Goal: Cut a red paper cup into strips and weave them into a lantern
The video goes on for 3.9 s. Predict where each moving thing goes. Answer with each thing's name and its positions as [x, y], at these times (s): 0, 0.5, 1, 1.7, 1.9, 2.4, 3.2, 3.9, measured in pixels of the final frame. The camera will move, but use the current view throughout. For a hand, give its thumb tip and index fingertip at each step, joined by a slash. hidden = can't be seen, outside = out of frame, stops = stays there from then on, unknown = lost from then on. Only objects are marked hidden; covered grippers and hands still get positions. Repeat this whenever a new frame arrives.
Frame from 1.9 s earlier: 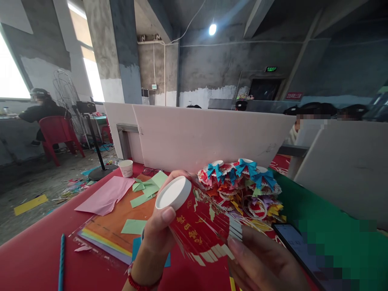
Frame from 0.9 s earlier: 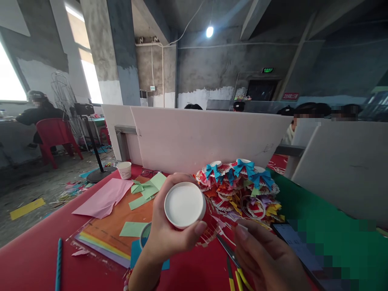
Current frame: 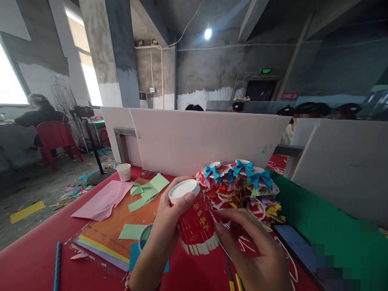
fringed red paper cup: [194, 217] [200, 218] [192, 217] [216, 205] [227, 223] [262, 208] [250, 208] [224, 196]
left hand: [196, 189]/[193, 183] [186, 186]/[195, 174] [184, 182]/[202, 179] [192, 190]/[194, 178] [200, 195]/[206, 188] [238, 260]/[251, 278] [250, 210]/[252, 205] [236, 209]/[232, 204]

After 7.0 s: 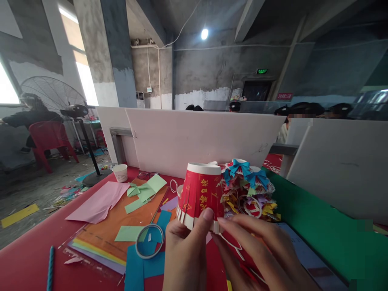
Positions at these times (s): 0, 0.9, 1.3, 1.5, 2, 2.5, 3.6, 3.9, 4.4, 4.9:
fringed red paper cup: [201, 196] [210, 200] [203, 201] [203, 195] [207, 196] [210, 198] [216, 193] [240, 195] [268, 211] [260, 216]
left hand: [210, 204]/[209, 196] [227, 214]/[221, 209] [218, 206]/[210, 207] [220, 206]/[211, 205] [213, 199]/[208, 191] [215, 203]/[213, 194] [220, 207]/[210, 187] [235, 205]/[240, 205] [264, 220]/[259, 213] [263, 229]/[258, 228]
right hand: [222, 230]/[218, 220] [227, 217]/[221, 209] [213, 223]/[211, 222] [213, 219]/[211, 217] [221, 224]/[215, 220] [223, 227]/[215, 222] [226, 219]/[232, 205] [243, 212]/[240, 176] [299, 203]/[263, 186] [281, 204]/[261, 196]

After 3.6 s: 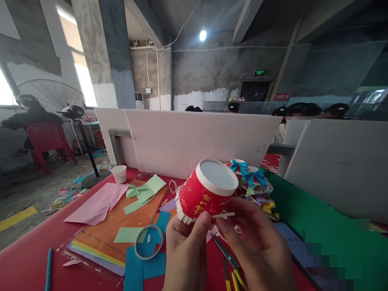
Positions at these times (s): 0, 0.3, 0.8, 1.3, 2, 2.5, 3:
fringed red paper cup: [207, 192] [230, 193] [257, 208] [250, 214] [243, 228] [240, 228] [240, 243]
left hand: [209, 205]/[201, 187] [224, 203]/[228, 203] [252, 217]/[247, 211] [251, 225]/[246, 225] [232, 205]/[235, 214] [234, 211]/[226, 206] [265, 290]/[283, 257]
right hand: [216, 216]/[223, 204] [232, 209]/[232, 176] [285, 201]/[255, 185] [270, 202]/[251, 195] [268, 204]/[248, 189] [256, 220]/[259, 207] [261, 220]/[247, 205]

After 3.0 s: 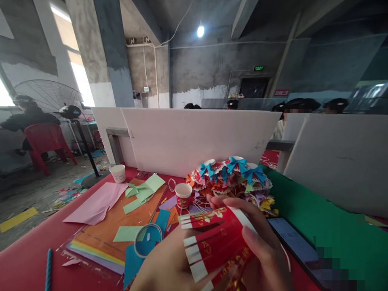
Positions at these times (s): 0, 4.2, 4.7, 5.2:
fringed red paper cup: [219, 244] [203, 249] [207, 246] [230, 220]
right hand: [243, 218]/[231, 202] [229, 243]/[222, 222] [224, 248]/[216, 232] [236, 198]/[222, 192]

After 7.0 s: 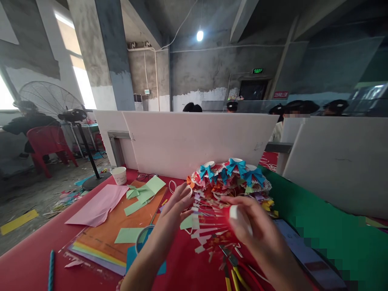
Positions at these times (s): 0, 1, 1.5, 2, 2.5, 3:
fringed red paper cup: [219, 223] [201, 282] [201, 289] [223, 237] [214, 223] [206, 222]
left hand: [186, 195]/[189, 184] outside/[205, 269] outside/[203, 281] [201, 221]/[212, 201] [208, 218]/[203, 200] [204, 220]/[192, 199]
right hand: [227, 212]/[224, 201] outside/[182, 253] [232, 243]/[229, 223] [232, 236]/[221, 228] [226, 261]/[221, 228] [219, 231]/[229, 219]

